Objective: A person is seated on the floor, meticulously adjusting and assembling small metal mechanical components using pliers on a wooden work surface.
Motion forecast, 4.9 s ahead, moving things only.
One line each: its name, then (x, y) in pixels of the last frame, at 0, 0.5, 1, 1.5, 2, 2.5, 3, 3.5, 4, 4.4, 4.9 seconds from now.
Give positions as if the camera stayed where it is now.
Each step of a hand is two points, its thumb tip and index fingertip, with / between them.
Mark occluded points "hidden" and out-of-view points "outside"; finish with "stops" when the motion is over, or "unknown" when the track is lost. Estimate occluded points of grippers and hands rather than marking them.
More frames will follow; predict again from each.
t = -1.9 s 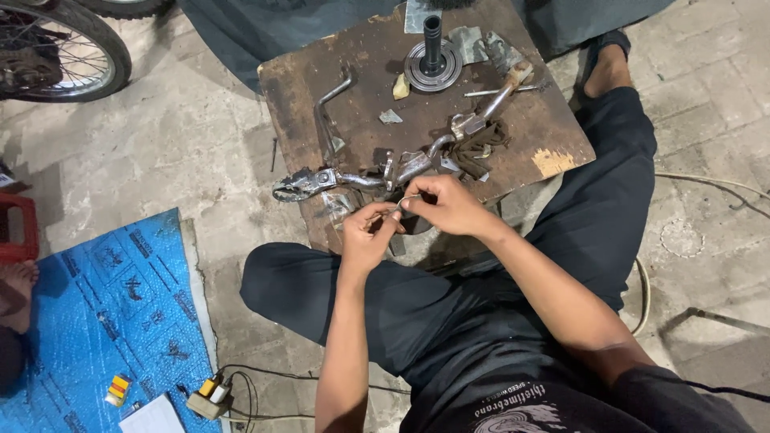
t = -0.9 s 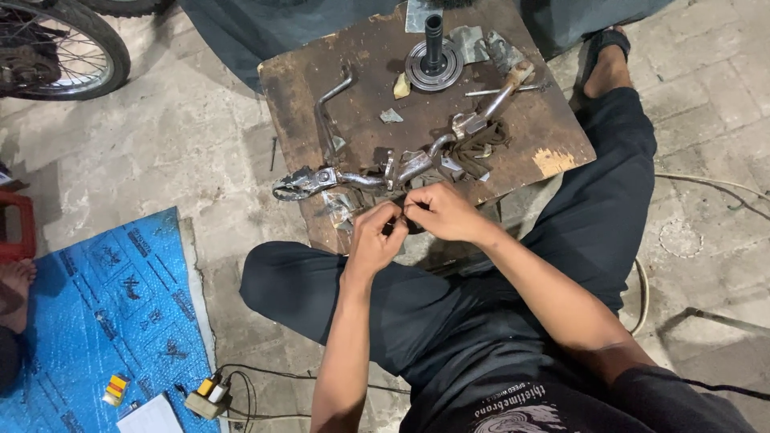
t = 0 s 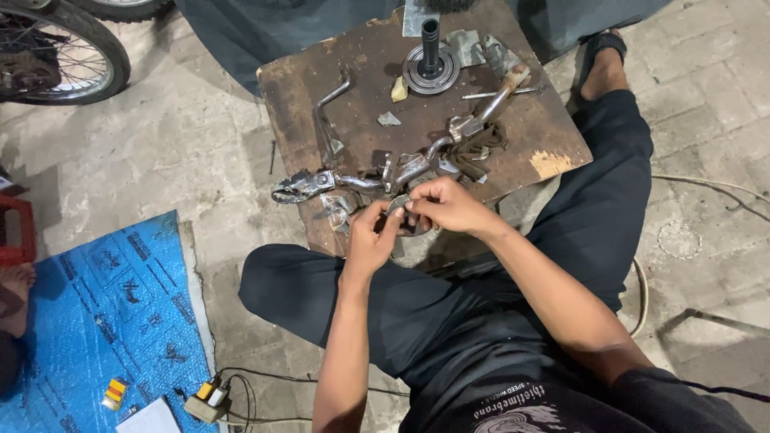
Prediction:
small folded piece of sandpaper: (398, 203) (398, 206) (407, 190) (406, 195) (402, 201) (402, 208) (401, 207) (400, 207) (401, 209) (403, 213) (403, 165)
left hand: (397, 208)/(402, 215) (398, 211)/(401, 211) (372, 198)/(379, 196) (385, 204)/(383, 197) (399, 213)/(396, 203) (399, 211)/(396, 209) (398, 210)/(398, 212) (394, 207)/(397, 210) (398, 210)/(401, 213) (402, 211)/(402, 215) (371, 170)/(374, 162)
right hand: (413, 207)/(411, 217) (410, 204)/(414, 219) (411, 200)/(407, 183) (406, 207)/(410, 190) (408, 210)/(400, 190) (410, 222)/(397, 205) (410, 209)/(405, 216) (409, 215)/(402, 205) (410, 214)/(406, 213) (414, 216)/(409, 215) (406, 170)/(404, 166)

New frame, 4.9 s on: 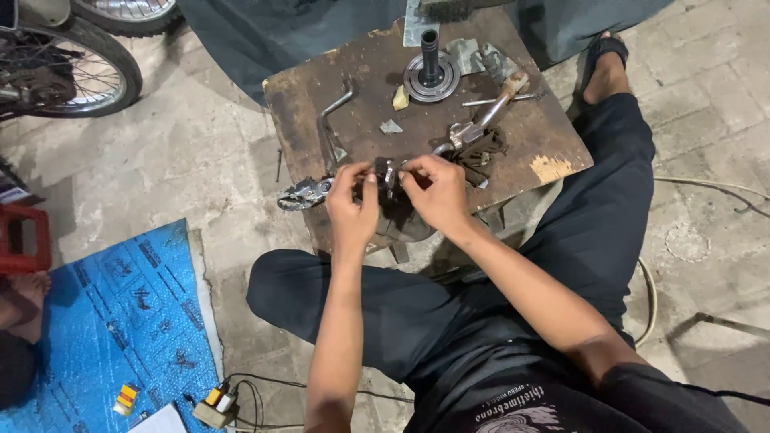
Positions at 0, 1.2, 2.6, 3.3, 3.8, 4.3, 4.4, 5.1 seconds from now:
small folded piece of sandpaper: (403, 168) (396, 175) (396, 180) (393, 188) (396, 181) (396, 177) (397, 182) (396, 185)
left hand: (371, 174)/(374, 165) (379, 186)/(387, 167) stops
right hand: (406, 174)/(403, 170) (401, 181)/(395, 181) (401, 179)/(394, 181) (400, 188)/(393, 189) (400, 185)/(395, 183) (400, 178)/(396, 176) (398, 184)/(395, 182) (397, 186)/(395, 185)

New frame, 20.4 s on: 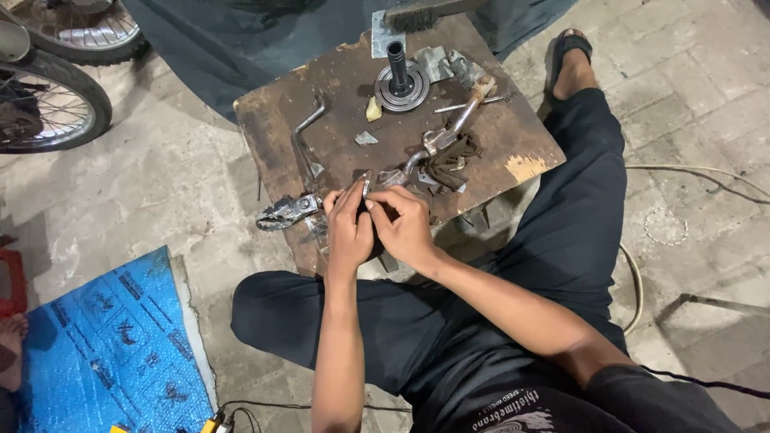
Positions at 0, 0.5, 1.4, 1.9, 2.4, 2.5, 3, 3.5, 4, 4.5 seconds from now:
small folded piece of sandpaper: (367, 200) (377, 188) (372, 191) (372, 189) (372, 189) (370, 194) (373, 185) (371, 191) (370, 191) (373, 179)
right hand: (370, 202)/(364, 201) (378, 192)/(375, 188) (374, 195)/(375, 186) (373, 193)/(372, 185) (375, 192)/(374, 186) (371, 199)/(372, 192) (376, 187)/(374, 182) (376, 194)/(375, 187) (373, 193)/(374, 186) (377, 183)/(377, 178)

